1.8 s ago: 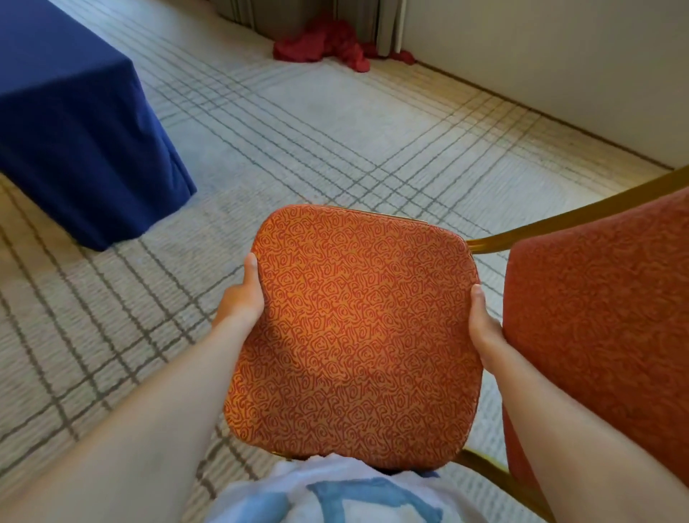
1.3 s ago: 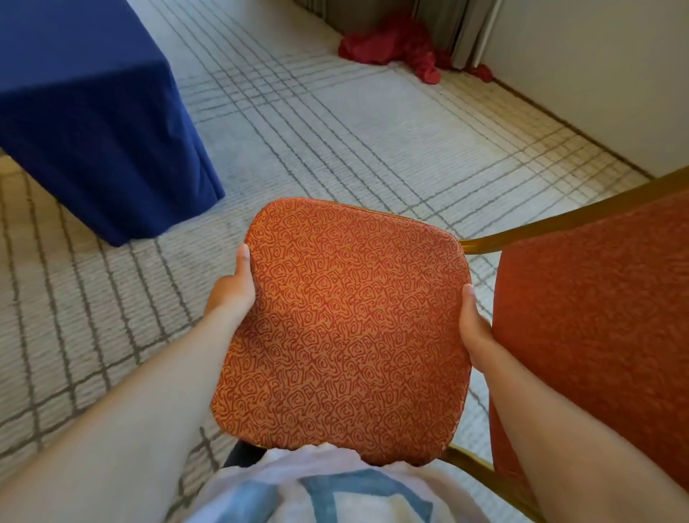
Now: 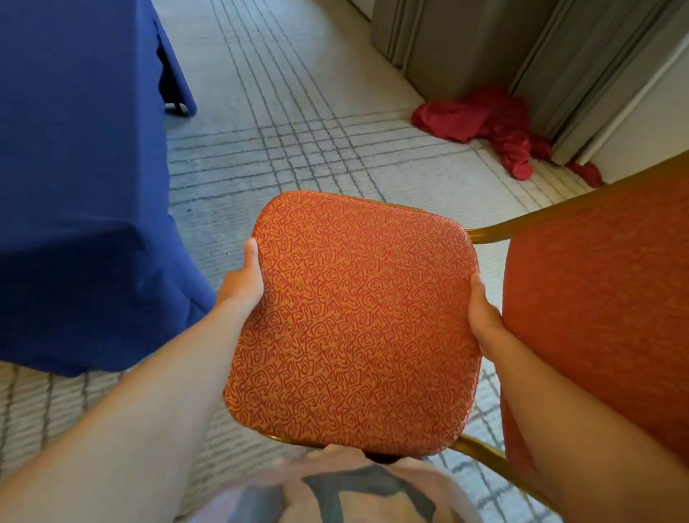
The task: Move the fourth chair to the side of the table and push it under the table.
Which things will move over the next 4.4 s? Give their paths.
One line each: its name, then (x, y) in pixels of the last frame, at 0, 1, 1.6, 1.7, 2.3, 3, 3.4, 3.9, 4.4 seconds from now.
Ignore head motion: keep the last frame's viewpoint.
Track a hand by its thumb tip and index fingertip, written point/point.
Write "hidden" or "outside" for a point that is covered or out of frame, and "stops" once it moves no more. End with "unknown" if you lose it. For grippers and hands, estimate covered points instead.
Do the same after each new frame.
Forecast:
orange banquet chair with gold frame: (366, 321) (272, 109) (261, 54) (256, 47) (225, 11) (217, 25) (221, 55) (226, 76) (227, 75)
left hand: (252, 238)/(250, 285) (178, 32)/(184, 88) outside/(188, 45) outside/(184, 35) outside outside/(165, 15) (168, 25)/(174, 52) (179, 49)/(183, 75) (181, 51)/(185, 69)
right hand: (475, 274)/(462, 306) (330, 59)/(332, 93) (299, 6)/(305, 38) (294, 3)/(299, 35) outside/(263, 2) outside/(252, 15) (245, 27)/(247, 42) (250, 50)/(252, 62) (251, 53)/(258, 62)

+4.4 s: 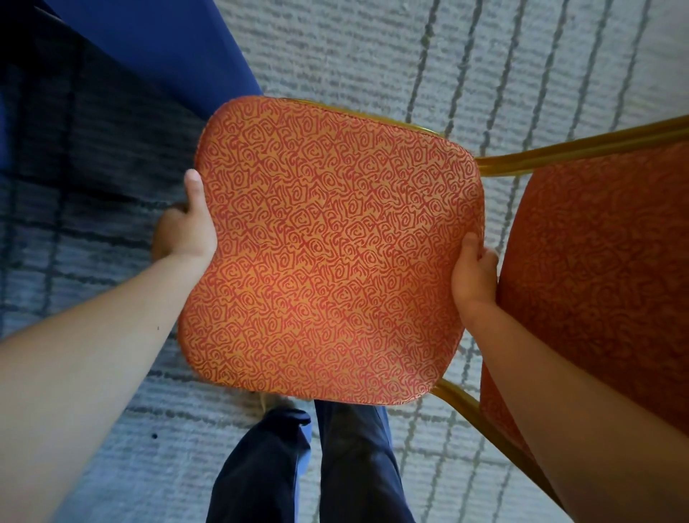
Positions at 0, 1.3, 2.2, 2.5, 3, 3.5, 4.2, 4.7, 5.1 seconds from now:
orange banquet chair with gold frame: (342, 253) (380, 254) (380, 254) (380, 254) (380, 254) (380, 254) (382, 261) (383, 262) (389, 270)

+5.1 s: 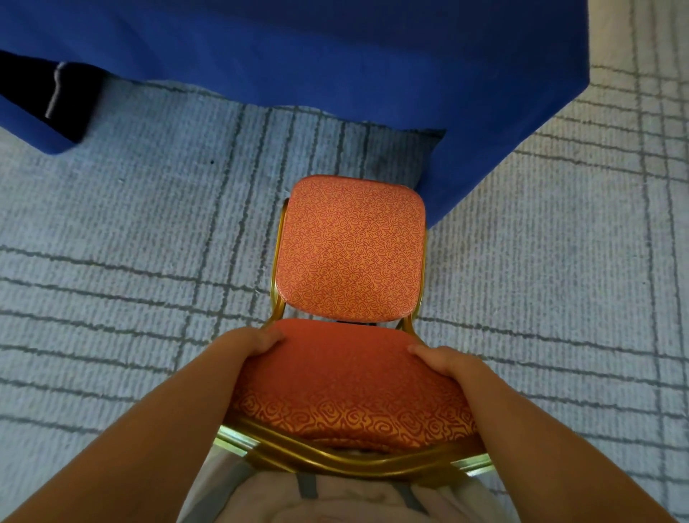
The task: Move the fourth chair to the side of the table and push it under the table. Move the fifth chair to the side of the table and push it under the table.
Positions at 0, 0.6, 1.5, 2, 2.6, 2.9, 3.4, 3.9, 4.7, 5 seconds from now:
orange banquet chair with gold frame: (350, 270) (343, 236) (383, 156) (383, 144) (366, 93) (366, 93) (366, 93) (366, 93) hidden hidden
left hand: (286, 328)/(255, 338) (272, 286)/(244, 295) (332, 92)/(303, 109) (330, 79)/(306, 82) (327, 33)/(316, 52) outside/(295, 9) (179, 35)/(189, 44) outside outside outside
right hand: (406, 344)/(425, 357) (406, 301)/(415, 327) (445, 122)/(445, 121) (437, 114)/(435, 115) (386, 56)/(398, 73) (350, 5)/(364, 39) outside (52, 104)/(55, 85) outside outside

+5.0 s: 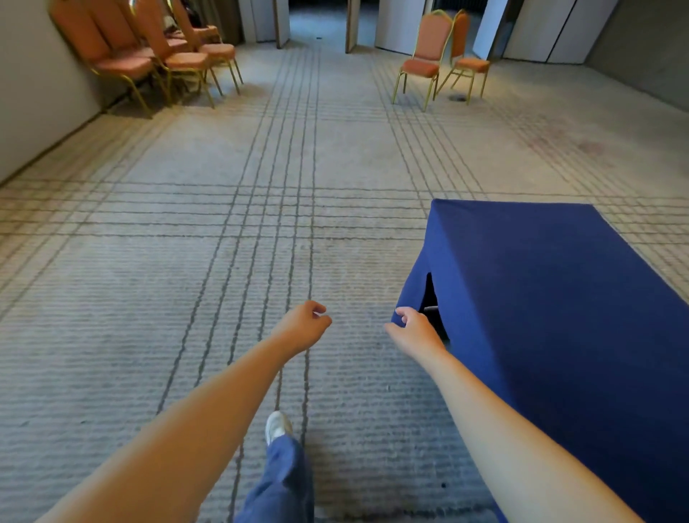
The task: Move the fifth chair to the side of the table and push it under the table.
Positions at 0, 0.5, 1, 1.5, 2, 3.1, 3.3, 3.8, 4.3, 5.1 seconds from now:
left hand: (328, 313)/(322, 307) (314, 191)/(310, 193) (338, 139)/(335, 143) (355, 104)/(351, 109) (367, 75)/(364, 78) (407, 45)/(404, 49) (413, 41)/(410, 45) (428, 38)/(426, 42) (433, 36)/(430, 40) (436, 30)/(434, 33)
right hand: (386, 320)/(397, 306) (355, 200)/(366, 199) (375, 148)/(382, 150) (388, 108)/(394, 110) (395, 80)/(401, 83) (428, 47)/(432, 51) (432, 43)/(436, 46) (445, 42)/(449, 45) (450, 37)/(453, 40) (448, 27)/(449, 29)

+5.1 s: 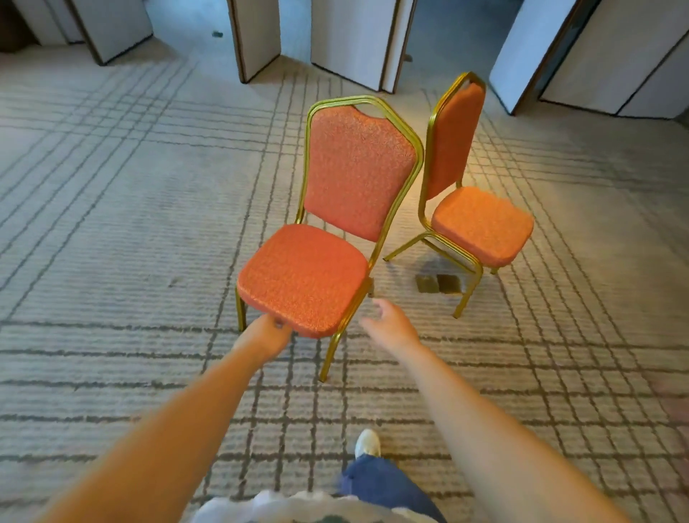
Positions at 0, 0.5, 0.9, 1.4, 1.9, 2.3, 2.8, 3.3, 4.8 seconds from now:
orange banquet chair with gold frame: (309, 270) (309, 270) (309, 270) (309, 270) (309, 270) (309, 270) (303, 270) (301, 272) (295, 226)
left hand: (287, 323)/(285, 330) (286, 263)/(290, 267) (271, 256)/(274, 264) (279, 254)/(284, 260) (277, 278)/(275, 287) (270, 289)/(260, 306) (259, 288)/(267, 308) (260, 288)/(268, 309) (237, 245)/(249, 280)
right hand: (358, 313)/(370, 298) (336, 240)/(336, 231) (329, 220)/(328, 216) (312, 211)/(307, 212) (319, 230)/(315, 230) (315, 235)/(312, 229) (316, 230)/(322, 234) (314, 230)/(320, 241) (300, 176)/(308, 196)

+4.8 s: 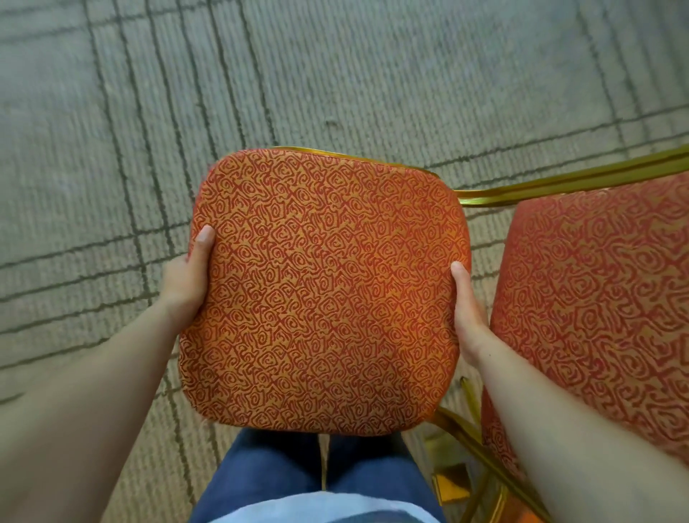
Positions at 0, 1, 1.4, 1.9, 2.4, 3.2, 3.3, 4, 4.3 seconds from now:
orange banquet chair with gold frame: (334, 291) (303, 321) (232, 318) outside outside outside outside outside outside
left hand: (203, 225)/(210, 254) (63, 311)/(125, 328) outside/(34, 366) outside outside outside outside outside outside
right hand: (452, 262)/(433, 283) (446, 252)/(429, 270) (332, 219)/(346, 240) (11, 123)/(109, 164) outside outside outside outside outside

